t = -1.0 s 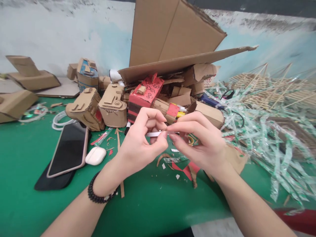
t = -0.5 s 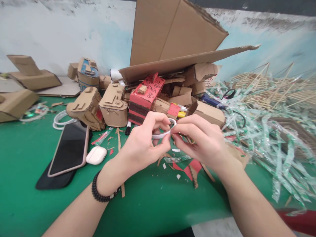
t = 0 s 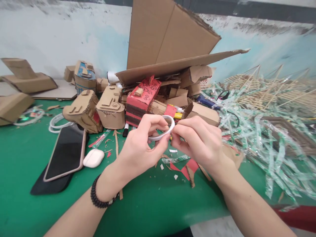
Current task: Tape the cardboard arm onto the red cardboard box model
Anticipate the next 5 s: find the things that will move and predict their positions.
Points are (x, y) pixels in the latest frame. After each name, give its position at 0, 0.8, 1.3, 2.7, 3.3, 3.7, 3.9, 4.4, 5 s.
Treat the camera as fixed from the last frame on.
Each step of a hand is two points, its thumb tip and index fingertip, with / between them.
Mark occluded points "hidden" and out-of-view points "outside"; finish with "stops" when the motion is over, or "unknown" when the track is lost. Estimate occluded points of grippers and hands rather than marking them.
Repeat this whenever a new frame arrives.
thin white tape roll: (161, 128) (164, 123) (162, 124) (167, 144) (155, 135) (157, 136) (158, 136) (161, 132) (156, 132)
left hand: (167, 136)/(166, 127) (170, 135)/(168, 126) (168, 132)/(160, 122) (167, 127)/(163, 123) (166, 138)/(162, 122) (162, 140)/(164, 125) (162, 140)/(166, 126) (164, 140)/(170, 123) (166, 132)/(161, 117)
right hand: (174, 130)/(173, 133) (176, 130)/(176, 133) (174, 128)/(172, 126) (171, 129)/(167, 133) (169, 135)/(167, 137) (169, 136)/(170, 140) (169, 133)/(168, 137) (173, 129)/(172, 133) (170, 131)/(166, 130)

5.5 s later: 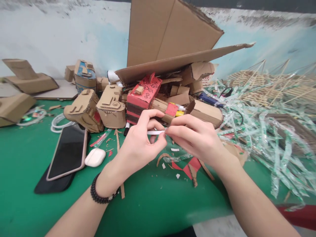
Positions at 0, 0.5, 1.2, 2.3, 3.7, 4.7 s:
thin white tape roll: (156, 132) (159, 134) (162, 129) hidden (128, 138) (116, 141)
small piece of white-backed tape: hidden hidden (181, 109) (168, 121) hidden (167, 120)
left hand: (163, 134)/(163, 118) (163, 138)/(168, 122) (165, 134)/(166, 120) (169, 125)/(167, 128) (128, 142)/(135, 134) (164, 117)/(168, 118)
right hand: (173, 131)/(168, 133) (172, 135)/(172, 139) (188, 114)/(190, 118) (169, 128)/(172, 128) (173, 125)/(178, 124) (169, 121)/(170, 124)

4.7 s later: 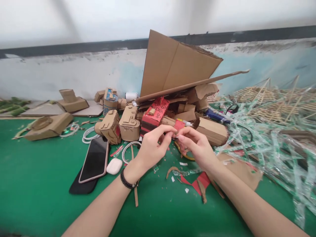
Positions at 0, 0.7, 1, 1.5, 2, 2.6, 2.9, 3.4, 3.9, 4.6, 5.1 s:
small piece of white-backed tape: (175, 135) hidden hidden hidden hidden hidden hidden hidden hidden (182, 148) (181, 147)
left hand: (173, 133)/(177, 133) (177, 135)/(171, 135) (176, 138)/(173, 136) (180, 143)/(176, 141) (181, 146)/(177, 146) (183, 148)/(180, 151) (184, 152)/(181, 152) (185, 152)/(181, 152) (184, 153)/(183, 151) (186, 151)/(180, 149) (184, 150)/(178, 151)
right hand: (177, 136)/(178, 138) (175, 139)/(172, 138) (177, 137)/(174, 138) (181, 136)/(179, 142) (178, 145)/(181, 149) (180, 144)/(183, 151) (179, 143)/(184, 151) (180, 145)/(185, 151) (178, 152)/(185, 151) (184, 149)/(184, 150) (176, 151)/(185, 150)

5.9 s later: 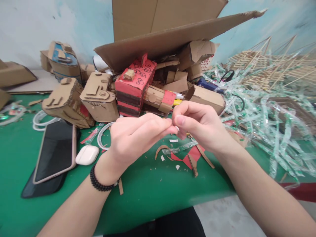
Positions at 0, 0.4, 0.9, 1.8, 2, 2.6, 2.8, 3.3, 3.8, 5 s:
small piece of white-backed tape: (176, 128) (173, 126) (172, 124) (176, 126) (176, 124) (175, 113) (175, 113) (173, 113) hidden hidden
left hand: (181, 131)/(171, 129) (178, 133)/(168, 130) (176, 131)/(167, 130) (181, 134)/(170, 131) (180, 131)/(170, 129) (176, 116)/(164, 117) (193, 129)/(171, 118) (185, 121)/(172, 120) (169, 108)/(163, 112) (150, 92)/(151, 103)
right hand: (171, 121)/(177, 126) (171, 127)/(176, 129) (169, 125)/(175, 129) (168, 123)/(176, 127) (169, 122)/(176, 126) (176, 107)/(181, 114) (176, 110)/(177, 116) (176, 110)/(176, 116) (221, 219)/(210, 207) (147, 146)/(145, 146)

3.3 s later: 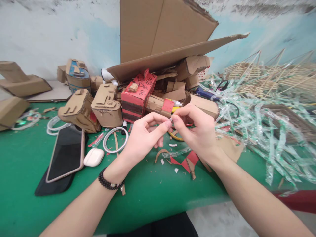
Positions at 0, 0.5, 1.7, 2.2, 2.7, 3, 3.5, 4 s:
left hand: (180, 126)/(170, 126) (167, 115)/(162, 119) (150, 103)/(151, 111) (134, 94)/(147, 109) (119, 93)/(147, 108) (123, 95)/(147, 109) (147, 102)/(162, 111) (150, 103)/(166, 110)
right hand: (173, 117)/(174, 122) (207, 208)/(199, 199) (148, 150)/(146, 150) (160, 132)/(155, 134) (151, 137)/(151, 139) (152, 136)/(153, 138) (171, 109)/(172, 113) (170, 110)/(173, 111)

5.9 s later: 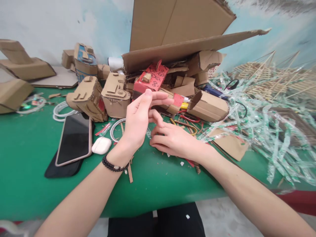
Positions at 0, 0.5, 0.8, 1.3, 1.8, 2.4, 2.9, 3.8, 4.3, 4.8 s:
left hand: (150, 83)/(168, 97) (153, 86)/(168, 97) (174, 102)/(179, 103) (178, 106)/(180, 107) (176, 106)/(177, 109) (178, 107)/(178, 106) (178, 106)/(180, 105) (188, 133)/(180, 129) (178, 120)/(180, 124) (176, 118)/(182, 121)
right hand: (153, 143)/(152, 146) (168, 126)/(170, 128) (188, 104)/(189, 109) (190, 101)/(189, 105) (188, 103)/(189, 107) (187, 103)/(186, 108) (188, 104)/(188, 108) (190, 128)/(189, 130) (191, 121)/(189, 123) (192, 120)/(190, 121)

